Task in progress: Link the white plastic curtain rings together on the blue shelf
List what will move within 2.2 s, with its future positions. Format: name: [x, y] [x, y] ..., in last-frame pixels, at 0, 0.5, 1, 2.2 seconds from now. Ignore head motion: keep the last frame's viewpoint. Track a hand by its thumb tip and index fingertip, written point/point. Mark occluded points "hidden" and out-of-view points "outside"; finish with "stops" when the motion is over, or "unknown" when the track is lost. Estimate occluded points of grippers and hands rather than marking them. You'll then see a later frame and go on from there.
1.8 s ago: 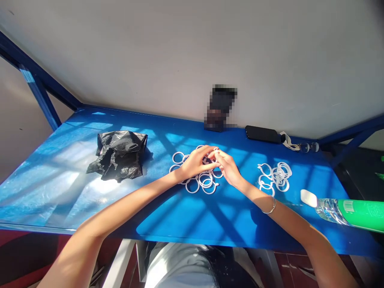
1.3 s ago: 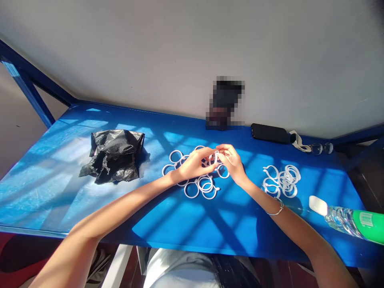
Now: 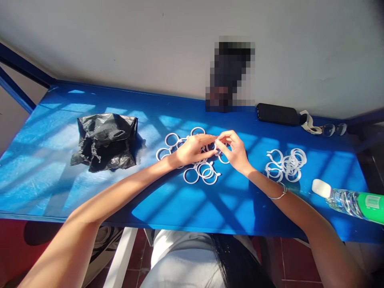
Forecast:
left hand: [218, 152]/[220, 144] [216, 151]/[221, 144] [213, 148]/[220, 138] [231, 171]/[235, 166]
right hand: [216, 141]/[218, 140] [216, 142]/[219, 142] [224, 140]/[221, 135] [250, 157]/[251, 149]

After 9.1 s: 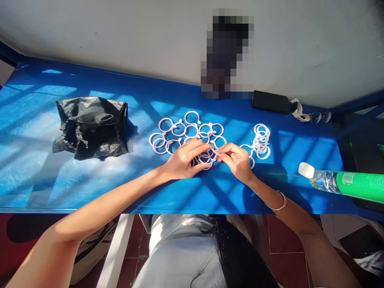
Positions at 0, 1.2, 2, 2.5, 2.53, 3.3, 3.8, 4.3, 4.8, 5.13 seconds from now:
white plastic curtain ring: [207, 156] [206, 160] [258, 133] [263, 126] [263, 126] [259, 136] stops
white plastic curtain ring: hidden hidden hidden hidden hidden [224, 156] [224, 158] [223, 158] [216, 150] [211, 145]
left hand: [212, 166]/[214, 148] [212, 167]/[215, 153] [196, 143]/[203, 127] [197, 144]/[204, 129] [196, 145]/[204, 130] [208, 171]/[220, 163] [210, 178]/[220, 173] [208, 175]/[222, 172] [209, 160]/[215, 152] [208, 152]/[206, 149]
right hand: [218, 153]/[216, 153] [217, 157]/[216, 159] [251, 128]/[254, 125] [256, 125]/[258, 117] [255, 125]/[257, 117] [252, 131]/[248, 128] [234, 142]/[234, 141] [224, 151]/[219, 149] [221, 150]/[222, 144] [217, 145]/[219, 141]

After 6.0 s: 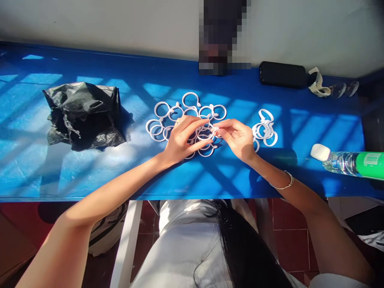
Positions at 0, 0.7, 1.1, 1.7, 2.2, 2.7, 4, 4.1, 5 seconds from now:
white plastic curtain ring: [206, 134] [205, 135] [207, 132] [208, 136] [207, 135] [266, 119] hidden hidden hidden
white plastic curtain ring: hidden hidden hidden hidden hidden hidden [218, 145] [217, 142] [213, 138]
left hand: [211, 140]/[210, 122] [209, 139]/[207, 134] [212, 143]/[211, 119] [214, 146]/[211, 126] [212, 143]/[210, 124] [199, 125]/[199, 103] [212, 146]/[213, 146] [212, 146]/[212, 146] [212, 146]/[213, 143]
right hand: [218, 130]/[214, 126] [214, 135]/[211, 129] [216, 132]/[214, 129] [217, 134]/[217, 137] [217, 132]/[214, 134] [260, 105]/[265, 106] [219, 147]/[209, 143] [224, 142]/[210, 138] [225, 135]/[219, 133]

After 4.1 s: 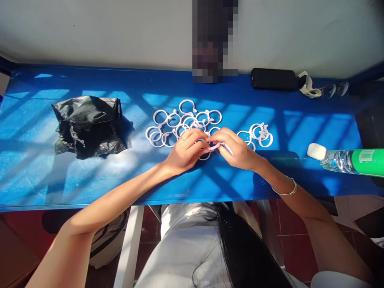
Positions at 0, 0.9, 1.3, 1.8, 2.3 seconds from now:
white plastic curtain ring: [213, 146] [209, 142] [208, 140] [207, 142] [204, 137]
left hand: [208, 149]/[208, 150] [208, 149]/[209, 146] [203, 143]/[206, 146] [211, 155]/[209, 127] [210, 146]/[208, 128]
right hand: [219, 145]/[205, 142] [219, 138]/[214, 137] [216, 143]/[210, 137] [217, 141]/[212, 141] [217, 137]/[216, 137]

